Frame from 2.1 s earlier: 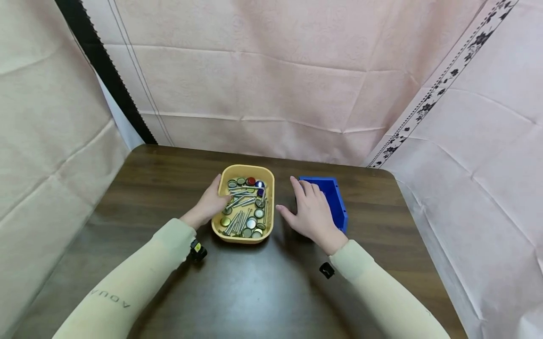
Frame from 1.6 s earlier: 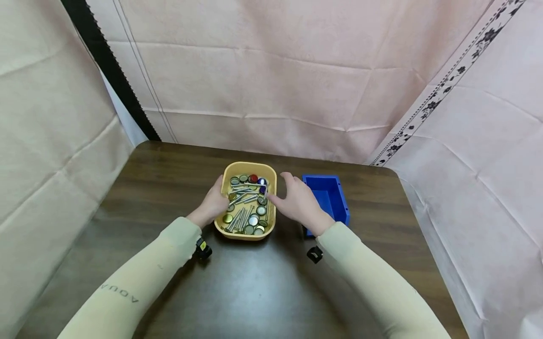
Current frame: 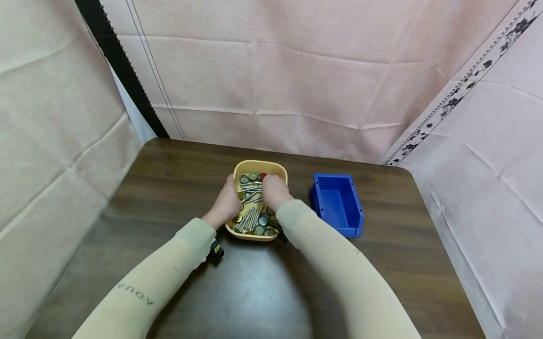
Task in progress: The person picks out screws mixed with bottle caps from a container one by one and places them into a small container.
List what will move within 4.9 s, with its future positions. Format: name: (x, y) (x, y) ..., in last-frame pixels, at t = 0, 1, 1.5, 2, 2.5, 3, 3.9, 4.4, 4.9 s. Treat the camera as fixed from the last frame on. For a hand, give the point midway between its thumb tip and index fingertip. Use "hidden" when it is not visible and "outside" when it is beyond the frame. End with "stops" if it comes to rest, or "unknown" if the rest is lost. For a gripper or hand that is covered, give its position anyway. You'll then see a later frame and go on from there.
long silver screw: hidden hidden hidden (284, 172) (327, 179) (331, 193) (327, 203) hidden hidden
right hand: (265, 193) (264, 186) (265, 185) (289, 181) (329, 183) (334, 199) (329, 202) (330, 199) (329, 193)

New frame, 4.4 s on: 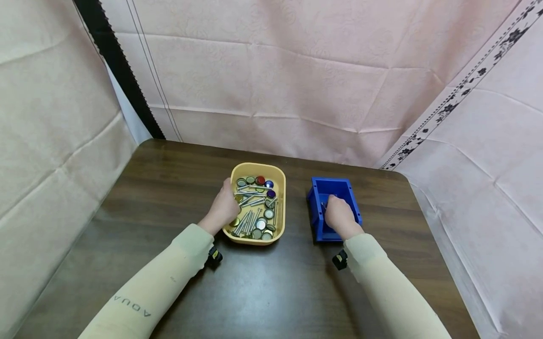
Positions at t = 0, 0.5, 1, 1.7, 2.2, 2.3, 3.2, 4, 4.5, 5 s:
right hand: (328, 203) (327, 197) (304, 193) (259, 207) (252, 214) (253, 215) (251, 213) (251, 215) (252, 215) (251, 207)

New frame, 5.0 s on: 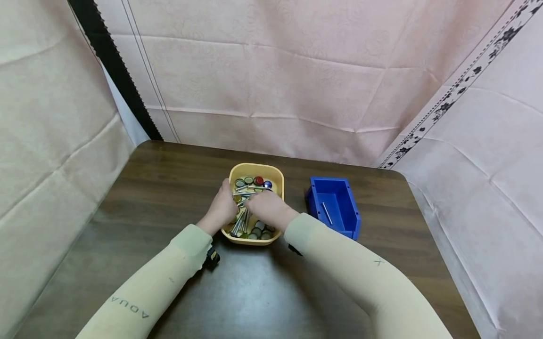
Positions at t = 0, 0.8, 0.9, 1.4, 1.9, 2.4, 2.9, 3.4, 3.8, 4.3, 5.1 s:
long silver screw: hidden hidden hidden (273, 190) (300, 179) (326, 181) (327, 198) (326, 206) (325, 206) hidden hidden
right hand: (250, 208) (264, 200) (265, 201) (272, 193) (299, 181) (324, 185) (329, 204) (328, 206) (328, 204) (329, 200) (309, 188)

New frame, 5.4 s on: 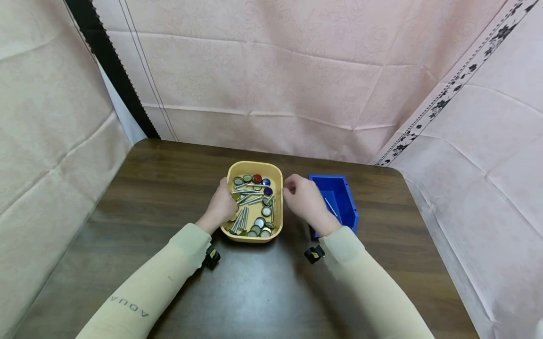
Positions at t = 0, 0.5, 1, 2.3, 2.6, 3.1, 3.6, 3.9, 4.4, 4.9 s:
right hand: (281, 187) (255, 208) (248, 212) (249, 212) (249, 212) (249, 213) (254, 206) (255, 201) (262, 194) (272, 192)

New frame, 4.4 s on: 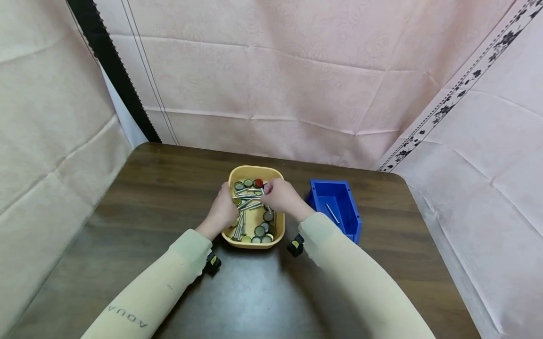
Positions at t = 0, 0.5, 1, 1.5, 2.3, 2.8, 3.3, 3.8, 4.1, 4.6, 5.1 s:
long silver screw: (263, 192) (269, 191) (308, 194) (327, 199) (325, 211) (324, 212) (323, 214) (325, 220) stops
right hand: (263, 199) (273, 197) (305, 192) (325, 197) (325, 209) (323, 212) (322, 211) (323, 210) (326, 205) (319, 192) (267, 200)

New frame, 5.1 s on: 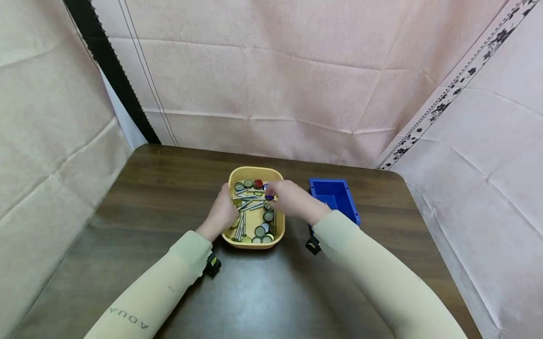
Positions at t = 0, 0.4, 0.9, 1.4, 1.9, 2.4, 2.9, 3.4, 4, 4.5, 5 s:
long silver screw: hidden hidden hidden hidden hidden hidden hidden hidden (251, 196) (261, 195) (272, 194)
right hand: (266, 200) (252, 209) (251, 206) (249, 205) (248, 210) (249, 211) (249, 211) (248, 212) (251, 206) (260, 203) (271, 197)

